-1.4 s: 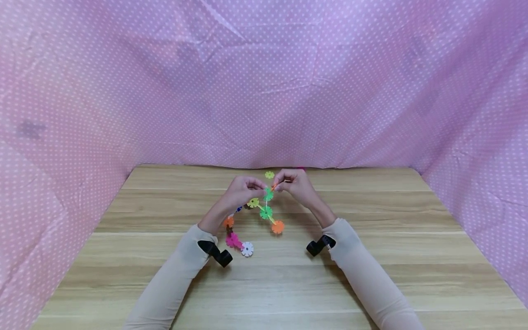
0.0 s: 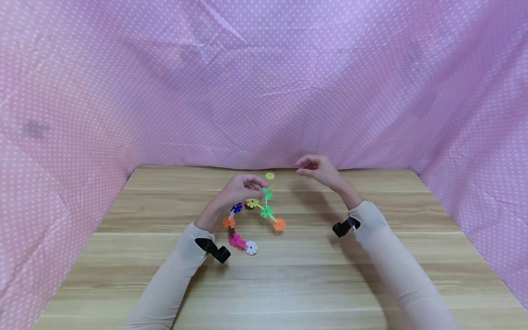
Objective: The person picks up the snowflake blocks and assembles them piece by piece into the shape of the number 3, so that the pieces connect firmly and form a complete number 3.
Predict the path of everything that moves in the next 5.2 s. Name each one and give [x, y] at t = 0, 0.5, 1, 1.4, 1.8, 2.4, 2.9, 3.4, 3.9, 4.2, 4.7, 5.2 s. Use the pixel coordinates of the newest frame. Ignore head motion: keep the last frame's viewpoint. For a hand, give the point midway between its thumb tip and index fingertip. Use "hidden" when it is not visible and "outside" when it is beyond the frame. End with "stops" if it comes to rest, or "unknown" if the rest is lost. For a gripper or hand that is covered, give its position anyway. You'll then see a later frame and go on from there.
pink snowflake block: hidden [301, 171] [300, 173] [297, 180] [298, 186] [285, 182] [278, 180] stops
right hand: [296, 170] [307, 177] [300, 177] [298, 182] [298, 187] [284, 181] [277, 177] stops

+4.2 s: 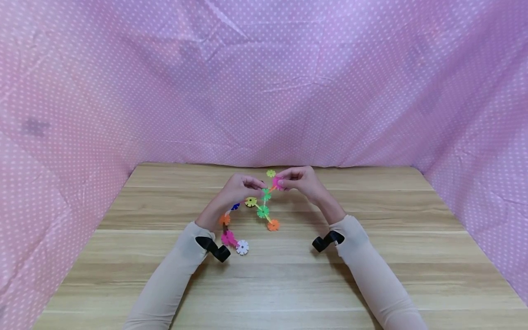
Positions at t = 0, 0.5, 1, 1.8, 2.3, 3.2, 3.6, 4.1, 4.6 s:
multicolored snowflake block assembly: [251, 202] [252, 199] [258, 205] [247, 215] [235, 215] [233, 215] [236, 215] [244, 215] [248, 215]
orange snowflake block: [272, 189] [272, 185] [274, 188] [259, 194] [246, 193] [246, 193] [248, 194] [254, 194] [257, 194]
pink snowflake block: [278, 183] [277, 179] [278, 181] [262, 185] [248, 185] [248, 186] [251, 185] [255, 186] [259, 186]
dark brown snowflake block: [250, 204] [250, 204] [250, 204] [250, 204] [250, 204] [255, 203] [264, 201] [270, 190] [269, 182]
left hand: [264, 192] [263, 188] [266, 193] [258, 186] [244, 183] [244, 185] [247, 185] [252, 187] [255, 185]
right hand: [276, 181] [276, 176] [276, 177] [268, 182] [260, 196] [253, 206] [263, 203] [269, 190] [270, 182]

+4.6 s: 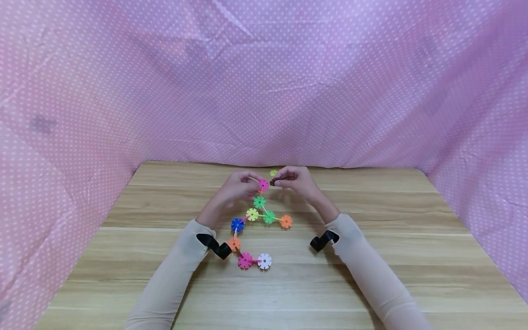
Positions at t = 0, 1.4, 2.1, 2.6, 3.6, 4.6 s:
multicolored snowflake block assembly: [252, 214] [246, 213] stops
gray-brown snowflake block: [263, 183] [263, 183] [263, 183] [263, 183] [270, 190] [280, 183]
right hand: [274, 181] [270, 183] [272, 184] [267, 188] [269, 192] [279, 181]

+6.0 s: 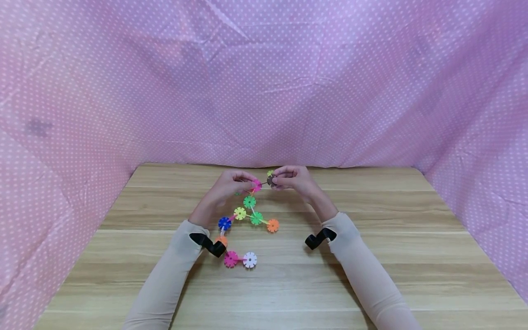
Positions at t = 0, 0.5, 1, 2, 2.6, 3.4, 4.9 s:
multicolored snowflake block assembly: [240, 214] [239, 213] [239, 213] [248, 211] [275, 222] [269, 232] [267, 231]
orange snowflake block: [253, 193] [252, 193] [253, 193] [258, 191] [273, 201] [264, 210] [260, 210]
pink snowflake block: [257, 185] [256, 185] [257, 186] [261, 184] [270, 193] [260, 201] [255, 201]
dark brown snowflake block: [264, 183] [264, 182] [265, 183] [267, 179] [273, 185] [263, 193] [258, 192]
gray-brown snowflake block: [271, 181] [271, 181] [272, 180] [274, 175] [276, 178] [266, 185] [261, 185]
left hand: [253, 183] [254, 183] [255, 184] [257, 181] [266, 191] [259, 186] [255, 186]

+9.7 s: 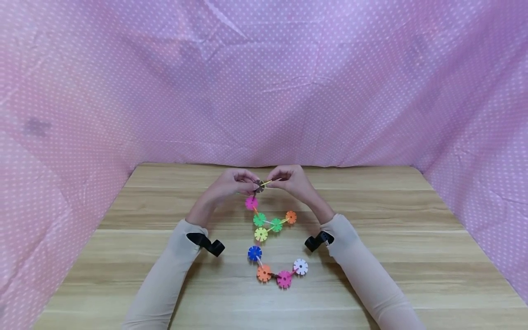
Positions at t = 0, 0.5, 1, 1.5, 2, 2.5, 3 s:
multicolored snowflake block assembly: [261, 234] [252, 233] [236, 234] [232, 234] [233, 235] [240, 232] [250, 229]
orange snowflake block: [256, 212] [244, 212] [225, 214] [221, 215] [222, 215] [233, 210] [248, 208]
pink snowflake block: [251, 204] [239, 204] [220, 207] [215, 208] [216, 208] [228, 203] [245, 198]
dark brown snowflake block: [254, 194] [242, 195] [220, 198] [216, 199] [217, 199] [231, 194] [249, 191]
gray-brown snowflake block: [259, 186] [245, 187] [223, 189] [218, 191] [221, 190] [235, 186] [255, 185]
yellow snowflake block: [266, 182] [253, 182] [230, 184] [226, 184] [228, 185] [241, 183] [262, 182]
green snowflake block: hidden hidden [236, 190] [235, 190] [238, 192] [254, 192] [272, 189]
left hand: [255, 185] [241, 186] [218, 188] [214, 190] [215, 191] [230, 185] [251, 183]
right hand: [265, 183] [262, 181] [245, 187] [231, 194] [235, 195] [251, 194] [270, 188]

